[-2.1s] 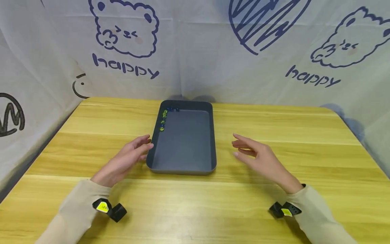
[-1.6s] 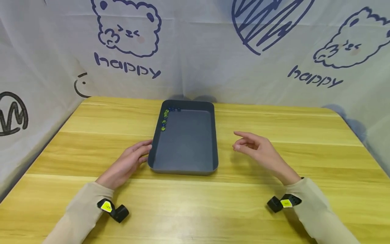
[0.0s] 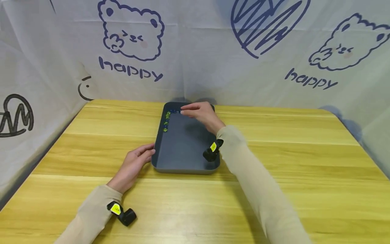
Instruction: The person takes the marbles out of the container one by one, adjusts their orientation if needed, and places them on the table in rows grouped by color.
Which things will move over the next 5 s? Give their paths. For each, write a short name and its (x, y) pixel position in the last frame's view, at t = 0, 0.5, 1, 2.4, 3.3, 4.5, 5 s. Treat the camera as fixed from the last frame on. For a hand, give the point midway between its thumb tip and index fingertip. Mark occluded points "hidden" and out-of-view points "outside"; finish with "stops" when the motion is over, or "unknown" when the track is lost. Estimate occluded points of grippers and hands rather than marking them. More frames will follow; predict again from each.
green glass marble: (165, 130) (165, 130) (165, 130) (165, 130) (176, 109) (220, 132) (228, 140)
right hand: (181, 112) (170, 119) (165, 127) (164, 129) (175, 110) (218, 132) (226, 140)

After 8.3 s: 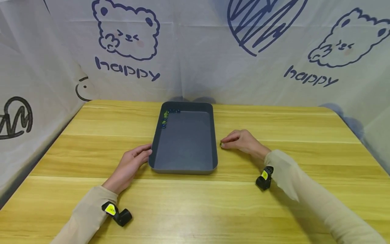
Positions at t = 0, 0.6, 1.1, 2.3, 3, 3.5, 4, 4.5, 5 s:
right hand: (219, 143) (219, 141) (221, 134) (203, 95) (175, 108) (170, 114) (166, 120) (165, 122) (164, 123)

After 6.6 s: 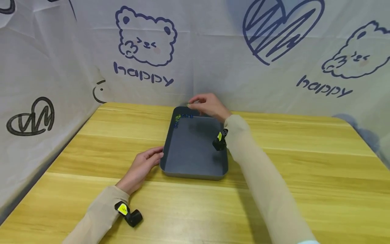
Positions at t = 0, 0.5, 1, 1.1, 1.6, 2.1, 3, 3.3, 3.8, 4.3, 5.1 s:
green glass marble: (188, 105) (204, 107) (222, 114) (226, 115) (238, 125) (243, 139) (240, 149) stops
right hand: (188, 106) (203, 108) (220, 115) (223, 116) (234, 125) (240, 139) (237, 147) (237, 148) stops

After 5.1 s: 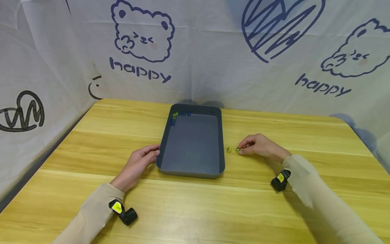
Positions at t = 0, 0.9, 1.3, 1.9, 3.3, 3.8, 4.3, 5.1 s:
green glass marble: (174, 117) (174, 117) (174, 117) (174, 117) (174, 117) (175, 118) (174, 118) (179, 105)
right hand: (235, 149) (236, 146) (239, 137) (233, 94) (175, 114) (174, 118) (173, 119) (179, 106)

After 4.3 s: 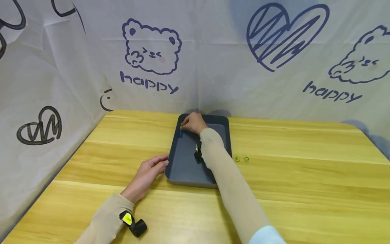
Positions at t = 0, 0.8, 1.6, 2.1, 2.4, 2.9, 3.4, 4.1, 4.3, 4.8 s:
green glass marble: (182, 127) (186, 114) (201, 114) (220, 123) (233, 130) (244, 140) (253, 146) (259, 155) (259, 155) (258, 158)
right hand: (181, 127) (186, 115) (200, 114) (219, 123) (231, 129) (241, 139) (250, 144) (256, 152) (256, 152) (255, 156)

